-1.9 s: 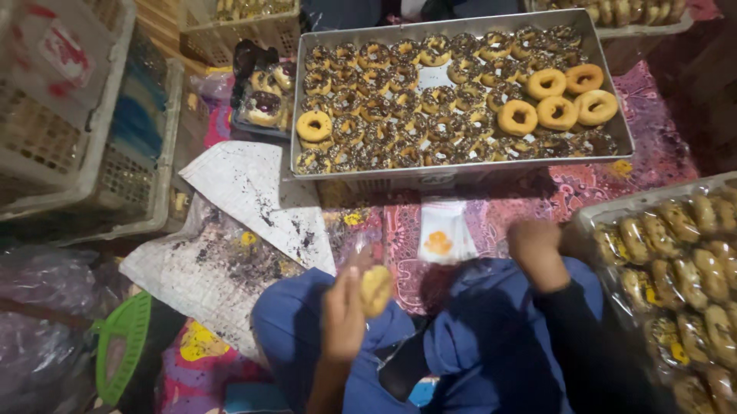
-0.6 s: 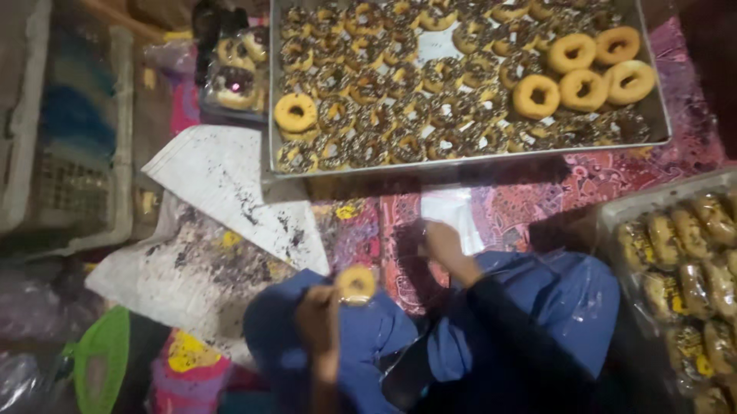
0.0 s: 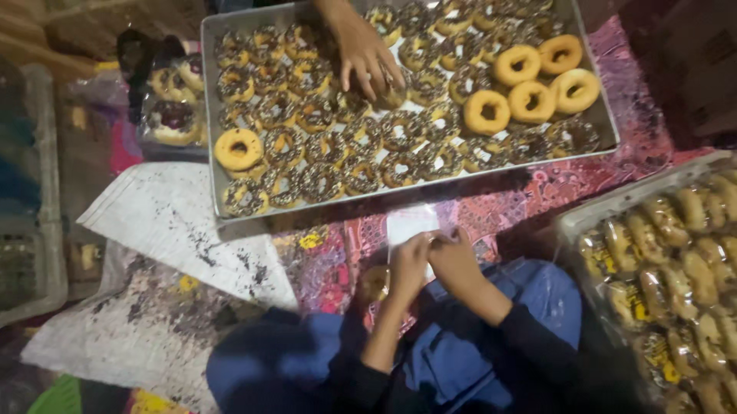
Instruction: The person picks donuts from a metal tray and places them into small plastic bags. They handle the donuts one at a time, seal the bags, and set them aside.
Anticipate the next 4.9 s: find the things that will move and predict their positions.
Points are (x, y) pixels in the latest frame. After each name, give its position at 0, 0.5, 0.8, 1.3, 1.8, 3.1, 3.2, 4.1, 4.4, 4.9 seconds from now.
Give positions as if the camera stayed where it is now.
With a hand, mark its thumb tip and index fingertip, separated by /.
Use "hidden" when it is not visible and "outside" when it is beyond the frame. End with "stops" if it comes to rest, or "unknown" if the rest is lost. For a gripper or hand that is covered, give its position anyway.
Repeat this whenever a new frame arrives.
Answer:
chocolate sprinkle donut: hidden (446, 158) (446, 158) (446, 158) (454, 154) outside (404, 361) outside (344, 366) (318, 387)
small clear plastic bag: (438, 240) (464, 251) (473, 260) (444, 263) (353, 237) (360, 315) (399, 364) outside (340, 367) (317, 378)
left hand: (424, 238)/(428, 237) (444, 258)/(441, 250) (407, 220)/(396, 218) (472, 270)/(475, 261) (326, 232)/(343, 222) (368, 321)/(388, 286) (372, 326)/(370, 295) (333, 409)/(342, 381) outside/(299, 382) (282, 367)/(293, 365)
right hand: (431, 256)/(428, 249) (456, 274)/(445, 264) (481, 284)/(468, 273) (469, 281)/(467, 266) (447, 160)/(452, 142) (418, 393)/(414, 404) (427, 401)/(423, 404) (455, 277)/(454, 261) (353, 380)/(345, 324) (344, 318)/(340, 326)

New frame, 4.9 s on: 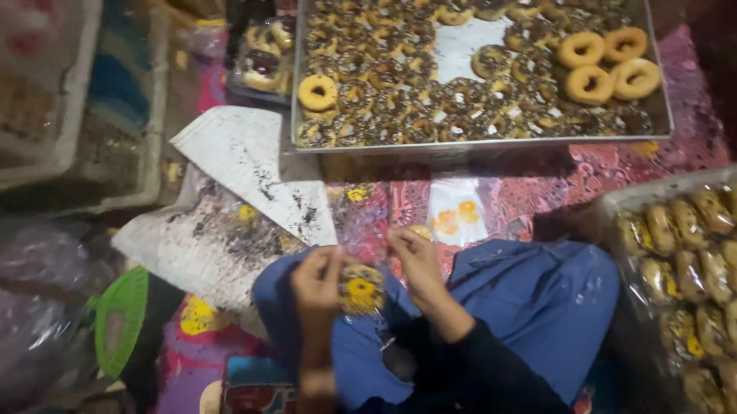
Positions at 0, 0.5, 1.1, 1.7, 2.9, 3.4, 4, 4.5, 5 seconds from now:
chocolate sprinkle donut: (360, 289) (348, 255) (417, 225) (418, 233) stops
chocolate sprinkle donut: hidden hidden hidden hidden (476, 217) (423, 230) (454, 343) (375, 281) (365, 293)
small clear plastic bag: (362, 281) (348, 256) (417, 226) (418, 233) stops
small clear plastic bag: hidden hidden hidden (496, 212) (421, 195) (421, 224) (452, 335) (372, 275) (365, 288)
left hand: (339, 257)/(346, 259) (337, 263)/(337, 266) (414, 232)/(408, 217) (505, 239)/(513, 226) (387, 182)/(406, 168) (407, 216)/(408, 195) (442, 291)/(453, 289) (351, 271)/(359, 253) (336, 265)/(338, 252)
right hand: (390, 241)/(384, 249) (425, 233)/(424, 235) (473, 204)/(479, 195) (491, 249)/(489, 233) (486, 235)/(504, 198) (455, 271)/(453, 259) (451, 299)/(449, 277) (504, 209)/(502, 194) (364, 299)/(363, 270)

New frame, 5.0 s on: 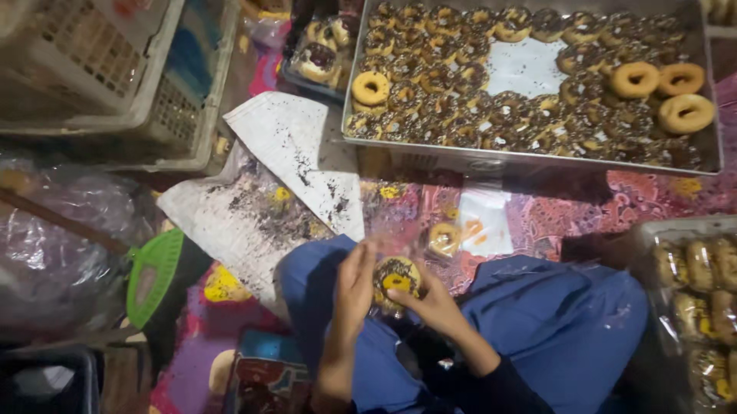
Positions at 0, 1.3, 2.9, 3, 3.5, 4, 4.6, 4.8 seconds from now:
chocolate sprinkle donut: (395, 282) (441, 229) hidden hidden hidden hidden hidden hidden
small clear plastic bag: (395, 277) (441, 229) hidden hidden hidden hidden hidden hidden
small clear plastic bag: hidden hidden hidden hidden (482, 220) (485, 230) (478, 305) (459, 298)
left hand: (373, 249)/(374, 238) (439, 227)/(420, 220) (392, 266)/(402, 255) (377, 274)/(387, 262) (315, 278)/(319, 268) (408, 257)/(404, 243) (461, 285)/(479, 295) (452, 286)/(472, 296)
right hand: (392, 288)/(393, 261) (445, 225)/(454, 231) unknown

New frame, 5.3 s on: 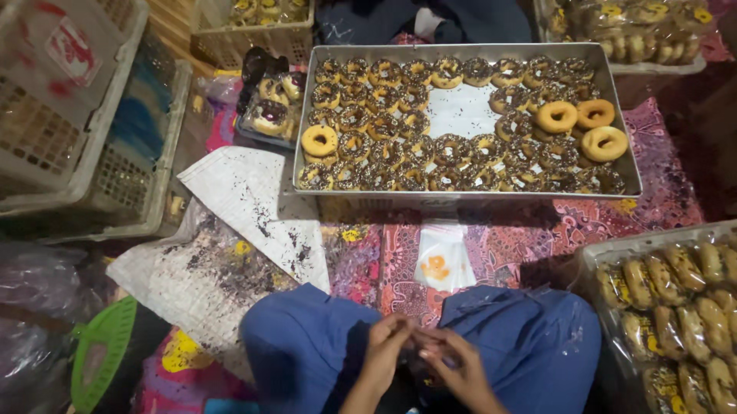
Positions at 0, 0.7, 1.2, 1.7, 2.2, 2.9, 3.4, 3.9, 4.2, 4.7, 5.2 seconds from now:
chocolate sprinkle donut: (450, 151) (450, 151) (450, 151) (450, 151) (454, 148) (463, 152) (402, 293) (403, 325) (431, 376) (390, 354) (379, 330)
small clear plastic bag: (415, 337) (409, 329) (410, 325) (403, 299) (332, 259) (355, 247) (385, 279) (391, 321) (428, 370) (388, 348) (379, 326)
left hand: (404, 319)/(410, 321) (390, 317)/(405, 323) (391, 327)/(407, 330) (433, 326)/(437, 307) (321, 248)/(331, 248) (335, 247)/(352, 236) (367, 282)/(374, 255) (365, 286)/(376, 270) (421, 336)/(429, 326) (372, 331)/(385, 330) (352, 314)/(349, 300)
right hand: (425, 355)/(431, 324) (403, 372)/(397, 333) (417, 364)/(398, 345) (415, 328)/(409, 310) (447, 176)/(449, 150) (467, 167)/(474, 120) (407, 309)/(447, 258) (413, 329)/(410, 317) (418, 326)/(417, 307) (463, 277)/(464, 267) (372, 334)/(376, 300)

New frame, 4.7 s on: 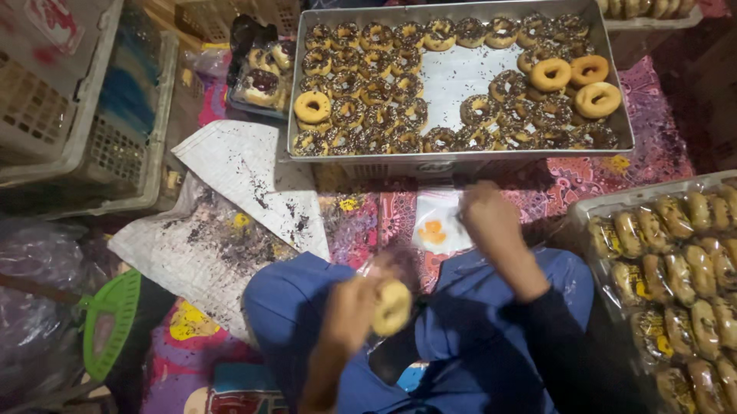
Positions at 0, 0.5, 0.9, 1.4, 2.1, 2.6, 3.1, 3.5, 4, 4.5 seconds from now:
chocolate sprinkle donut: (390, 307) (379, 284) (357, 277) (369, 306) (398, 244) (403, 253) stops
chocolate sprinkle donut: (439, 140) (439, 140) (439, 140) (439, 140) (439, 140) (439, 140) (439, 140) (443, 127) stops
small clear plastic bag: (388, 301) (380, 281) (357, 273) (367, 307) (398, 245) (403, 253) stops
small clear plastic bag: hidden hidden hidden hidden (436, 228) (457, 237) (391, 216) (320, 242) (317, 260) (336, 234)
left hand: (373, 285)/(385, 285) (352, 269)/(349, 256) (329, 252)/(332, 254) (344, 287)/(335, 275) (417, 261)/(433, 249) (454, 237)/(455, 229) (367, 213)/(370, 191) (296, 221)/(295, 222) (294, 249)/(298, 236) (311, 209)/(319, 206)
right hand: (462, 231)/(462, 221) (373, 289)/(376, 257) (380, 247)/(376, 250) (378, 294)/(382, 301) (439, 220)/(440, 210) (455, 261)/(448, 249) (396, 247)/(398, 214) (436, 115)/(441, 107) (437, 123)/(449, 102) (426, 123)/(445, 103)

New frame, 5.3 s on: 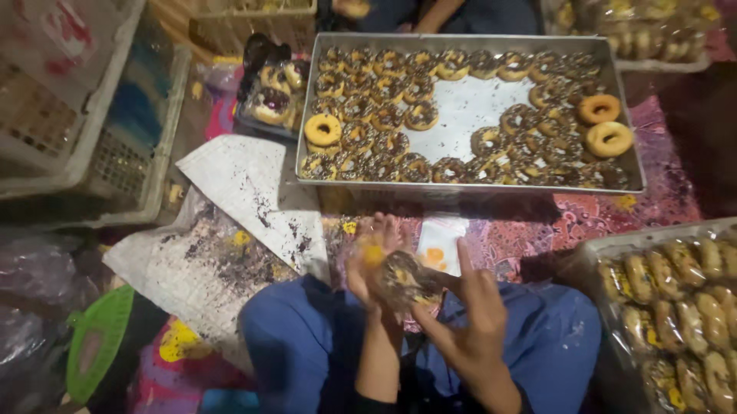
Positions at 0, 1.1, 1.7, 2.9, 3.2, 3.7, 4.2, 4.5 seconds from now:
chocolate sprinkle donut: (403, 282) (440, 386) (391, 325) (338, 320) (397, 286) (408, 275) (401, 273) (401, 273)
small clear plastic bag: (373, 255) (441, 382) (389, 324) (338, 319) (397, 285) (408, 275) (401, 273) (401, 273)
small clear plastic bag: hidden hidden hidden (442, 259) (437, 266) (437, 263) (452, 233) (356, 209)
left hand: (353, 246)/(362, 222) (430, 351)/(431, 342) (368, 336)/(339, 303) (321, 324)/(314, 330) (388, 296)/(381, 308) (416, 269)/(400, 256) (466, 272)/(466, 248) (340, 216)/(346, 206)
right hand: (411, 298)/(458, 236) (452, 349)/(451, 333) (372, 342)/(384, 286) (393, 330)/(389, 333) (440, 258)/(446, 249) (441, 250)/(442, 252) (452, 267)/(456, 238) (414, 233)/(403, 212)

